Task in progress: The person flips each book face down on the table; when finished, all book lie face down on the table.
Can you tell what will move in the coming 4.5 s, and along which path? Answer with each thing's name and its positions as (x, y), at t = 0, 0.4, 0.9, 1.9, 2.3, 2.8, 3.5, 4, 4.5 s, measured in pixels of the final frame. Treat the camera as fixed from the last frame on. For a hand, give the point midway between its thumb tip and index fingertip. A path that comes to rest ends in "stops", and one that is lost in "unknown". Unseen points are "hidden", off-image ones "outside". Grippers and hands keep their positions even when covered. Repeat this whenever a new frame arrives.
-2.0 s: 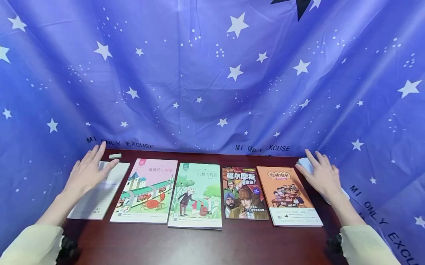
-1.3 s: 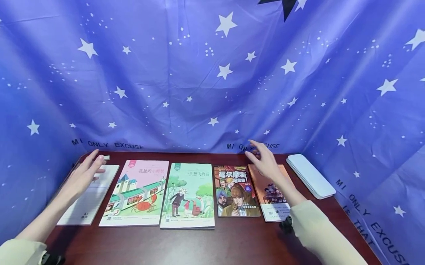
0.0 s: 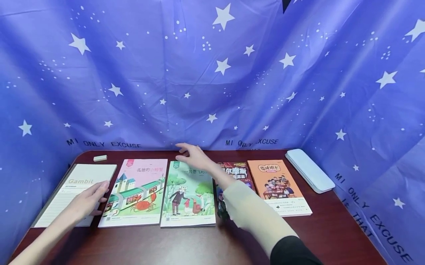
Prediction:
pink book with crab cover: (135, 191) (135, 191) (135, 191) (136, 193) (136, 193) (136, 191) (129, 180) (122, 166) (122, 162)
left hand: (107, 183) (107, 190) (106, 208) (109, 226) (114, 229) (110, 229) (96, 206) (78, 183) (75, 182)
right hand: (177, 151) (168, 154) (162, 162) (161, 167) (160, 167) (159, 163) (161, 153) (164, 146) (171, 139)

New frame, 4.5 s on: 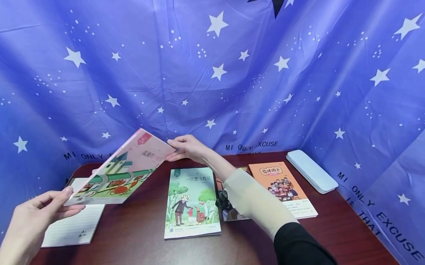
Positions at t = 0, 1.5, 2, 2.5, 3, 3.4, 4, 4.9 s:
pink book with crab cover: (122, 172) (136, 189) (133, 200) (133, 204) stops
right hand: (170, 146) (168, 151) (158, 154) (148, 156) (140, 160) (140, 162) (144, 157) (182, 152)

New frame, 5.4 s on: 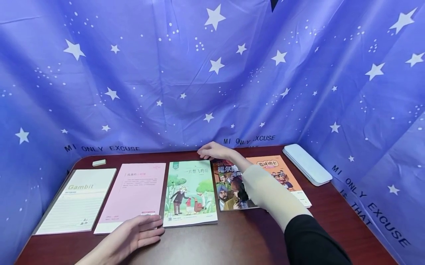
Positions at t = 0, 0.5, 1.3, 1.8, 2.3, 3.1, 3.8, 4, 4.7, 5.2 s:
mint green storybook: (191, 192) (191, 192) (191, 189) (189, 187) (185, 179) (179, 154) (184, 154) (185, 156) (184, 158) (182, 158)
left hand: (157, 217) (157, 216) (157, 216) (160, 217) (158, 211) (141, 165) (141, 156) stops
right hand: (200, 152) (202, 158) (201, 157) (201, 154) (203, 149) (217, 135) (224, 140) stops

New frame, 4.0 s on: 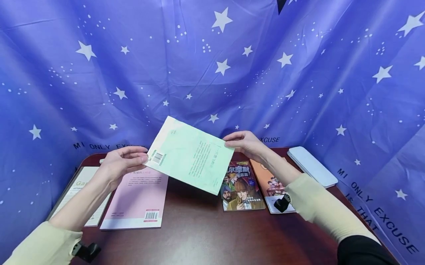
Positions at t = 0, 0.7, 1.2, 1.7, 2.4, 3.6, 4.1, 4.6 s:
mint green storybook: (191, 155) (189, 157) (188, 157) (190, 161) (188, 178) (189, 184) (191, 188) (192, 189)
left hand: (148, 155) (149, 158) (146, 157) (149, 168) (165, 200) (173, 209) (174, 214) (174, 216)
right hand: (227, 142) (227, 141) (226, 143) (223, 142) (212, 150) (197, 147) (195, 150) (196, 151)

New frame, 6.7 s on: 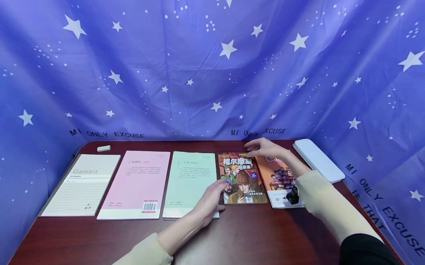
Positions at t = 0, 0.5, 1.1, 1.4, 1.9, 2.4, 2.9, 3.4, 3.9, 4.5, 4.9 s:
Sherlock Holmes book with green back: (242, 177) (242, 177) (242, 177) (242, 177) (242, 176) (242, 175) (241, 176) (239, 170) (223, 159) (212, 151) (209, 141)
left hand: (231, 182) (232, 185) (226, 191) (225, 191) (222, 191) (224, 192) (225, 191) (222, 181) (194, 158) (179, 148) (176, 141)
right hand: (250, 151) (249, 156) (249, 158) (249, 159) (247, 158) (247, 157) (246, 158) (248, 147) (253, 140) (247, 142) (248, 137)

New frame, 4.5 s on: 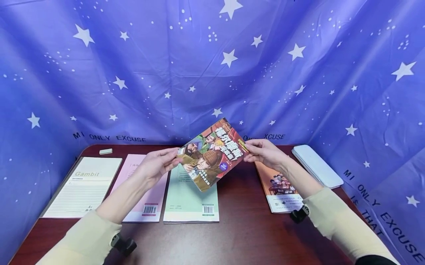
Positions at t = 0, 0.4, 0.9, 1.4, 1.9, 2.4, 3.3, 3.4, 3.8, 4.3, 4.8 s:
Sherlock Holmes book with green back: (213, 154) (211, 145) (213, 156) (213, 155) (216, 161) (216, 164) (220, 170) (222, 172) (224, 175) (238, 176) (241, 183)
left hand: (180, 152) (178, 145) (180, 147) (178, 150) (188, 161) (188, 161) (190, 172) (191, 174) (200, 184) (227, 203) (234, 210)
right hand: (247, 146) (248, 142) (246, 145) (246, 143) (247, 146) (244, 148) (243, 153) (244, 154) (246, 154) (247, 147) (245, 155)

